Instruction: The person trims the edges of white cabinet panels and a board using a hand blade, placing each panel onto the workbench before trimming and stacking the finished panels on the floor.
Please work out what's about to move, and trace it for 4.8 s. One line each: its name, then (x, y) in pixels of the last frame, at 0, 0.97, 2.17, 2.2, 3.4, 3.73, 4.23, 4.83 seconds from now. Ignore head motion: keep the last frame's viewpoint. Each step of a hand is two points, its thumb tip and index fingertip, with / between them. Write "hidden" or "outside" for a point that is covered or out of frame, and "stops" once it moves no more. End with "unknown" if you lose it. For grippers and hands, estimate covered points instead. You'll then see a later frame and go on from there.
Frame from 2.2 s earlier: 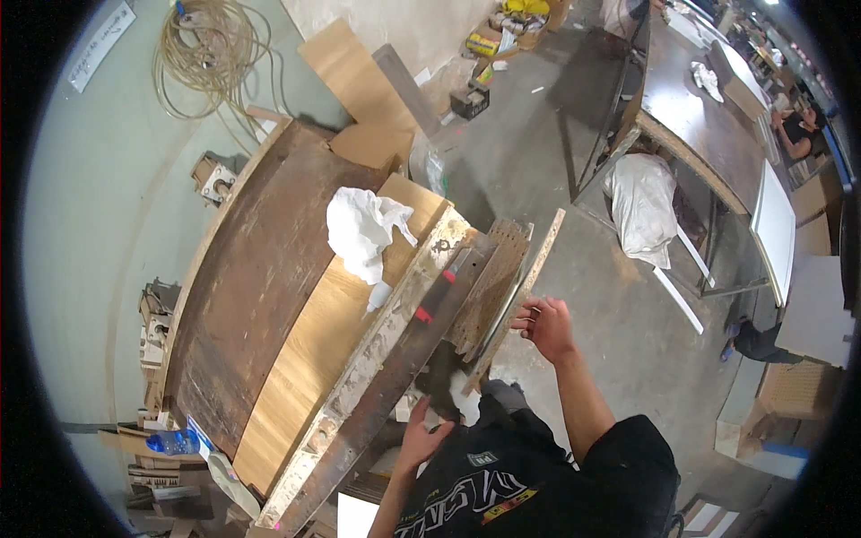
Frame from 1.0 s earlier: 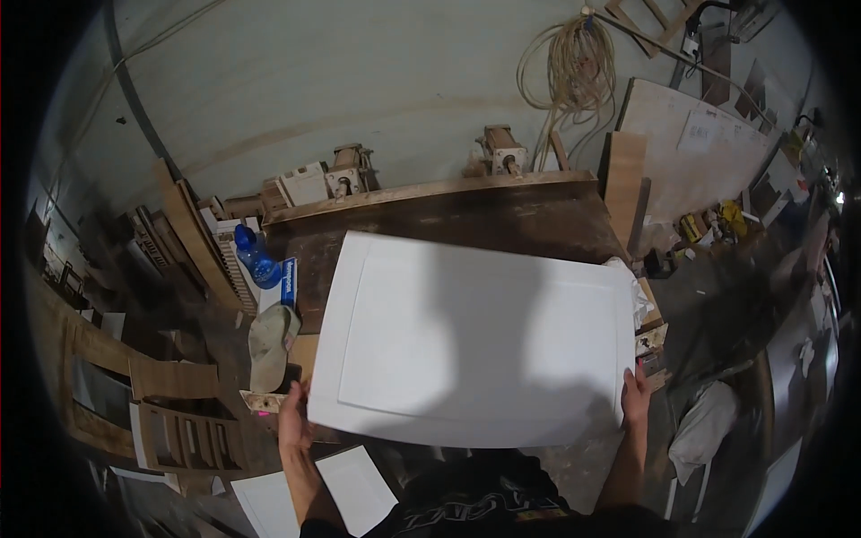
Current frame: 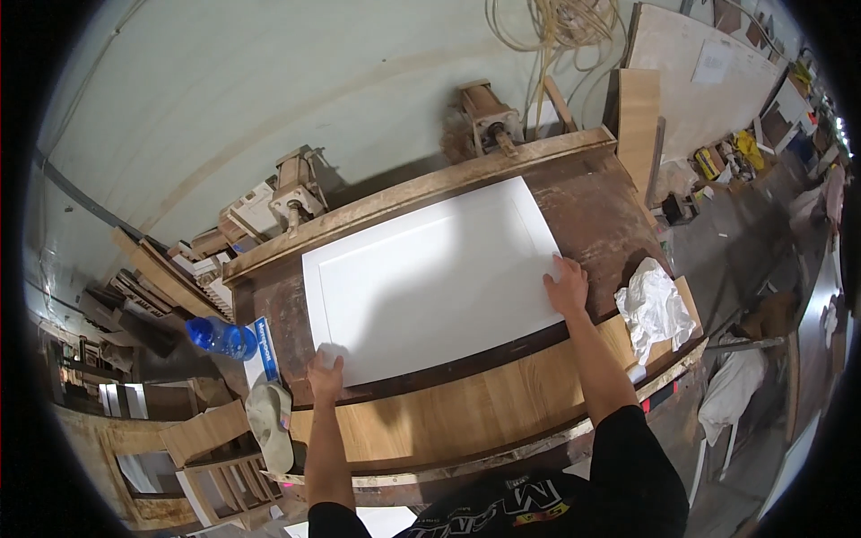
white cabinet door panel: (430, 282) (430, 297) (436, 295) (436, 295) (432, 303) (436, 298) (399, 297) (439, 448)
left hand: (340, 356)/(329, 347) (334, 335)/(320, 326) (341, 333)/(324, 325) (341, 333)/(325, 324) (338, 330)/(321, 324) (333, 322)/(316, 321) (290, 337)/(304, 342) (317, 472)/(342, 462)
right hand: (550, 275)/(557, 256) (547, 262)/(557, 246) (554, 258)/(565, 243) (554, 257)/(566, 243) (559, 251)/(573, 237) (571, 240)/(574, 236) (618, 261)/(609, 257) (644, 361)/(643, 341)

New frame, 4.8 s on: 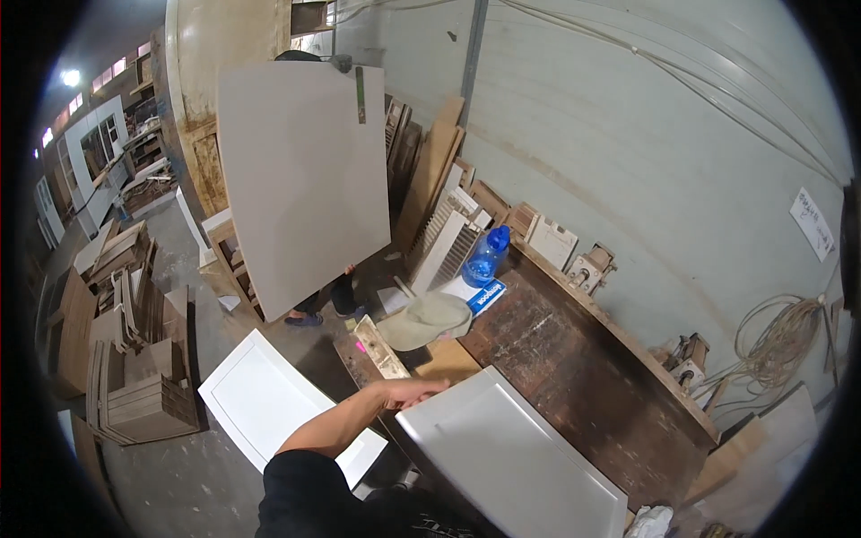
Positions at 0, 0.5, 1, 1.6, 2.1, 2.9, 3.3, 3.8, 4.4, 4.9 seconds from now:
white cabinet door panel: (518, 464) (491, 475) (496, 467) (489, 480) (475, 489) (448, 505) (408, 493) (340, 477) (313, 471) (292, 439)
left hand: (447, 381)/(450, 398) (399, 430)/(403, 421) (387, 423)/(391, 423) (371, 420)/(377, 430) (383, 466)/(393, 476) (353, 495)/(366, 500) (308, 494)/(327, 496) (252, 484)/(274, 485) (243, 473)/(261, 474) (243, 443)/(249, 442)
right hand: (636, 537)/(641, 531) outside outside outside outside outside outside (464, 526)/(467, 516) (438, 516)/(443, 511) (397, 488)/(398, 484)

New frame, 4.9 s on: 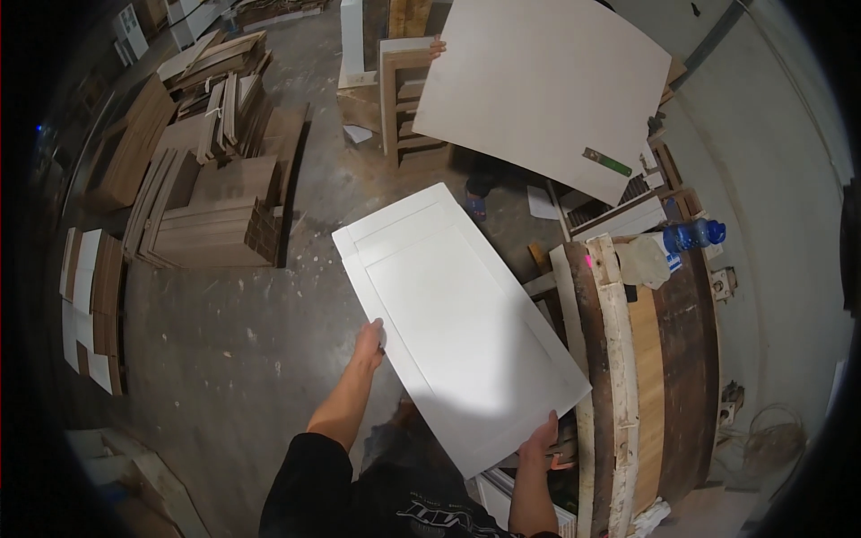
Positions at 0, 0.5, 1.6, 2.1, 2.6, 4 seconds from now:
white cabinet door panel: (455, 330) (450, 317) (458, 307) stops
flat green metal blade: (607, 161) (607, 161) (607, 161) (601, 192) (592, 198) (578, 493)
left hand: (382, 319)/(384, 317) (375, 309)/(373, 298) (487, 275)/(486, 256) (554, 181)/(567, 170) (552, 200)/(556, 185) (550, 441)/(540, 444)
right hand: (552, 411)/(545, 405) (538, 396)/(532, 393) (613, 225)/(626, 216) (606, 221)/(616, 215) (611, 222)/(619, 213) (572, 501)/(569, 496)

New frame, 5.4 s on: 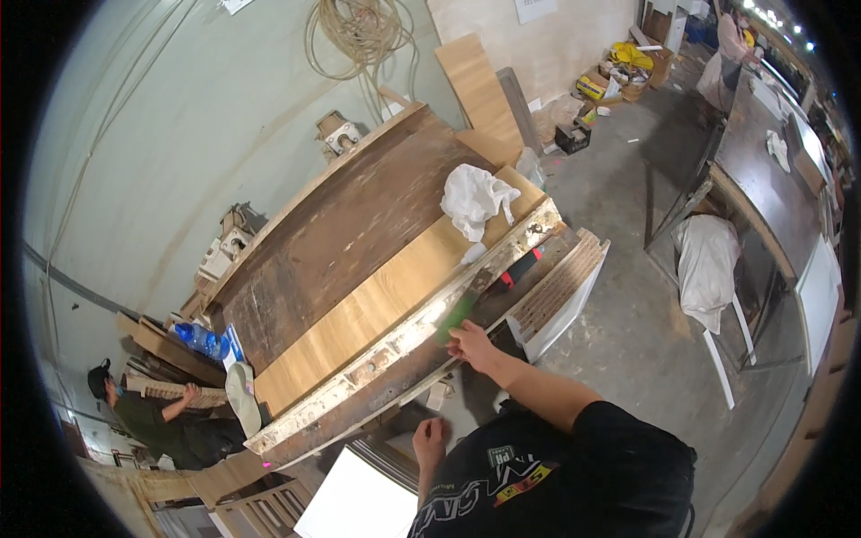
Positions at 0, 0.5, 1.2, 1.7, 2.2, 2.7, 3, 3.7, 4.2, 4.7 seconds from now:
white cabinet door panel: (569, 304) (569, 304) (575, 306) (565, 316) (532, 283) (363, 255) (323, 287) (340, 294) (325, 257) (340, 261)
flat green metal blade: (459, 312) (435, 318) (450, 308) (450, 308) (450, 308) hidden hidden hidden hidden hidden
left hand: (437, 418)/(443, 420) (441, 433)/(446, 434) (442, 435)/(443, 434) (484, 419)/(471, 409) (483, 362)/(481, 339) (266, 396)/(294, 380) (246, 401)/(257, 377) (271, 383)/(274, 380) (281, 338)/(277, 337) (290, 325)/(276, 325)
right hand: (452, 326)/(452, 324) (450, 315)/(450, 317) (570, 303)/(570, 309) (583, 311)/(574, 316) (625, 265)/(563, 222) (563, 315)/(559, 303) (548, 298)/(546, 284) (425, 223)/(427, 215) (390, 196)/(398, 181) (417, 201)/(418, 184)

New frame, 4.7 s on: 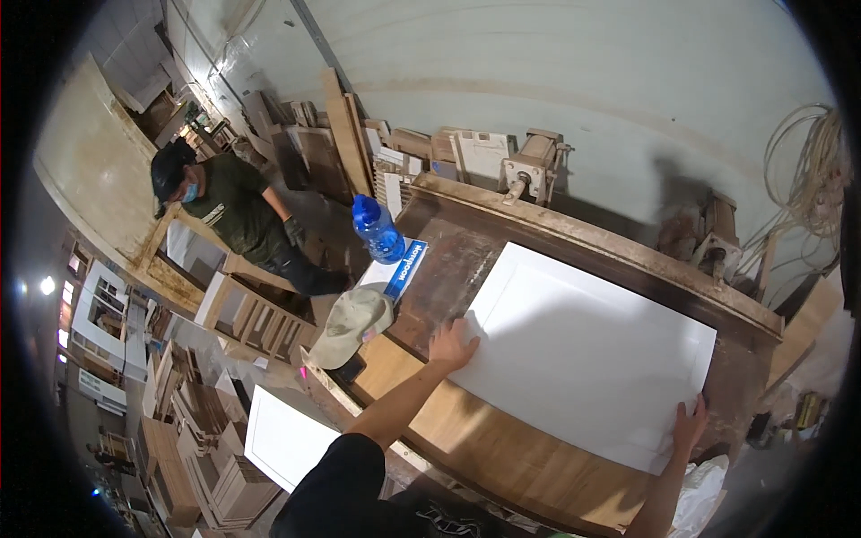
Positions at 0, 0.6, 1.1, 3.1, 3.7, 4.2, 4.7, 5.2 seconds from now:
white cabinet door panel: (585, 356) (592, 355) (591, 355) (590, 355) (589, 355) (592, 357) (582, 335) (495, 478)
left hand: (476, 340)/(464, 316) (489, 313)/(483, 295) (486, 313)/(481, 294) (487, 312)/(481, 295) (488, 312)/(481, 295) (490, 313)/(484, 294) (464, 283)/(468, 286) (349, 376)/(372, 387)
right hand: (682, 406)/(700, 394) (685, 391)/(700, 385) (682, 390)/(698, 384) (683, 390)/(699, 383) (683, 389)/(699, 383) (693, 394)/(709, 393) (732, 391)/(726, 387) outside/(686, 528)

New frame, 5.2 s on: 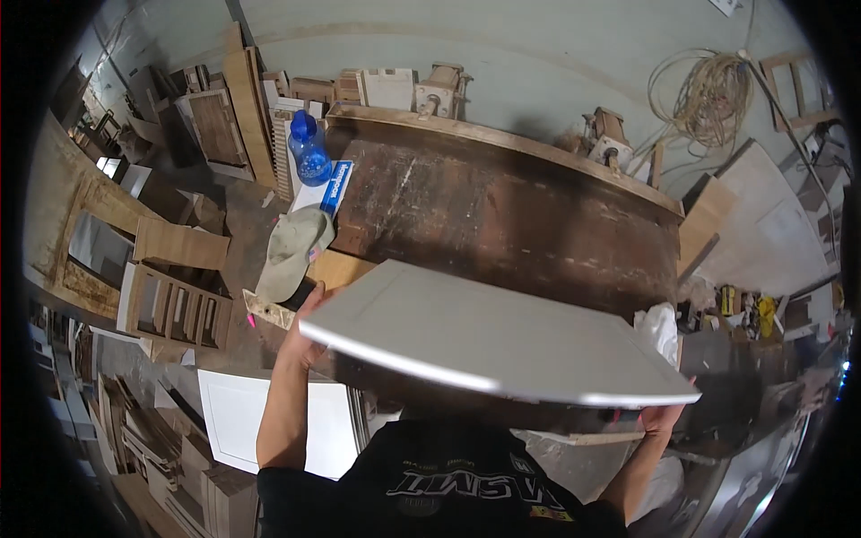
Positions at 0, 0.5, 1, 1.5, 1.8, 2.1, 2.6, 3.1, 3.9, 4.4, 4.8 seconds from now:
white cabinet door panel: (498, 339) (477, 410) (516, 419) (509, 387) (491, 406) (455, 420) (303, 464) (250, 451) (263, 432) (299, 443) (299, 443)
left hand: (323, 283)/(347, 290) (337, 380)/(343, 364) (315, 382)/(325, 387) (364, 419)/(378, 415) (378, 440)/(383, 435) (378, 450)/(384, 447) (286, 480)/(294, 476) (246, 463)/(251, 462) (307, 460)/(311, 453) (349, 483)/(352, 486) (425, 474)/(419, 472)
right hand: (692, 376)/(670, 359) (609, 431)/(604, 419) (592, 453)/(586, 447) (613, 401)/(614, 392) (597, 369)/(606, 359) (612, 378)/(611, 369) (453, 431)/(460, 414) (346, 420)/(353, 407) (473, 503)/(476, 501) (546, 466)/(547, 466) (609, 434)/(596, 429)

